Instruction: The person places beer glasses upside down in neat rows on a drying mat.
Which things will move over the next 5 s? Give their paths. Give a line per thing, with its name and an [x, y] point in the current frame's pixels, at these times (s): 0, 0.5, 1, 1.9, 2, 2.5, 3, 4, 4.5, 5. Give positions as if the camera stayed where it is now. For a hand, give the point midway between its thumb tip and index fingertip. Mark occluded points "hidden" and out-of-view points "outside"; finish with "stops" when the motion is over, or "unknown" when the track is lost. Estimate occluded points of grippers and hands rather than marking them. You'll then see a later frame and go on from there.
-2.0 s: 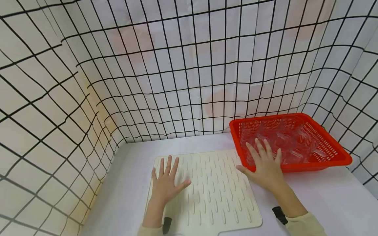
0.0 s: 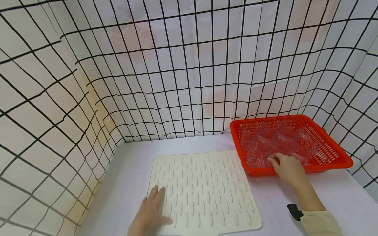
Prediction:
clear glass beer mug: [259, 153] [259, 152] [261, 146] [255, 136] [252, 137] [235, 142] [219, 149] [199, 164] [199, 166] [198, 171]
right hand: [273, 160] [273, 157] [274, 150] [272, 141] [269, 142] [252, 147] [235, 155] [215, 166] [215, 169] [214, 174]

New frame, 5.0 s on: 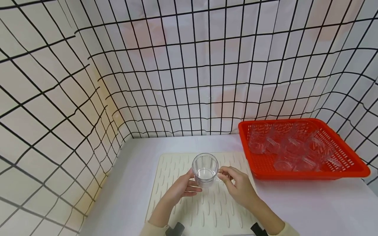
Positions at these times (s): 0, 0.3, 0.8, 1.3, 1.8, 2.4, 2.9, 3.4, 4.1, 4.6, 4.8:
clear glass beer mug: [205, 170] [204, 176] [201, 184] [201, 190] [201, 192] [205, 185] [200, 176] [195, 174] [186, 170] [180, 163] [178, 160]
left hand: [199, 172] [200, 170] [200, 169] [202, 173] [203, 173] [199, 167] [196, 169] [192, 170] [184, 165] [177, 157] [175, 154]
right hand: [221, 174] [220, 180] [217, 187] [214, 193] [217, 196] [220, 179] [223, 169] [218, 170] [207, 170] [198, 163] [195, 162]

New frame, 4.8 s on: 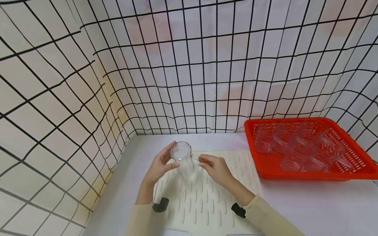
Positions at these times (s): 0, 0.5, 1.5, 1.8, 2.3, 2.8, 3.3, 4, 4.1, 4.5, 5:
clear glass beer mug: [183, 159] [179, 153] [176, 151] stops
left hand: [180, 152] [176, 146] [175, 143] [173, 145] [169, 160] [177, 187] [183, 200] stops
right hand: [201, 161] [193, 156] [191, 153] [193, 155] [204, 157] [229, 158] [271, 153] [331, 155] [329, 156] [321, 156] [315, 159]

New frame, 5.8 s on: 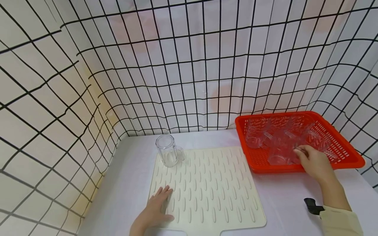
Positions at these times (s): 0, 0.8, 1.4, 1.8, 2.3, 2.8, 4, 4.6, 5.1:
clear glass beer mug: [283, 148] [283, 140] [272, 134] [258, 138] [239, 146] [216, 158] [200, 172] [198, 184] [197, 194]
right hand: [297, 150] [302, 140] [289, 141] [277, 144] [257, 154] [234, 165] [218, 178] [216, 185] [212, 198]

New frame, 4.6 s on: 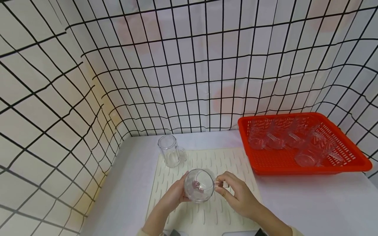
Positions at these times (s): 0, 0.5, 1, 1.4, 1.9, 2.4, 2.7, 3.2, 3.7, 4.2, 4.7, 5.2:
clear glass beer mug: [199, 185] [198, 196] [200, 195] [198, 185] [193, 174] [197, 175] [199, 178] [201, 175] [201, 168] [201, 154] [197, 147] [196, 147]
left hand: [198, 177] [201, 178] [201, 177] [192, 168] [185, 162] [194, 168] [197, 170] [197, 170] [199, 162] [200, 147] [197, 140] [197, 138]
right hand: [217, 187] [214, 200] [213, 193] [222, 176] [226, 168] [220, 168] [220, 175] [220, 175] [220, 170] [219, 158] [213, 150] [211, 149]

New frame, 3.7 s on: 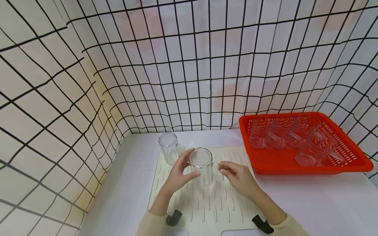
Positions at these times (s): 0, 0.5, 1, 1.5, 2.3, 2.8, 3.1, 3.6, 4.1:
clear glass beer mug: [202, 167] [202, 153] [197, 145] stops
left hand: [199, 160] [201, 146] [198, 138] [198, 136] [198, 134] [189, 141] [184, 159] [178, 191] [182, 205]
right hand: [221, 169] [220, 156] [214, 148] [212, 148] [213, 148] [222, 147] [232, 147] [255, 146] [285, 143]

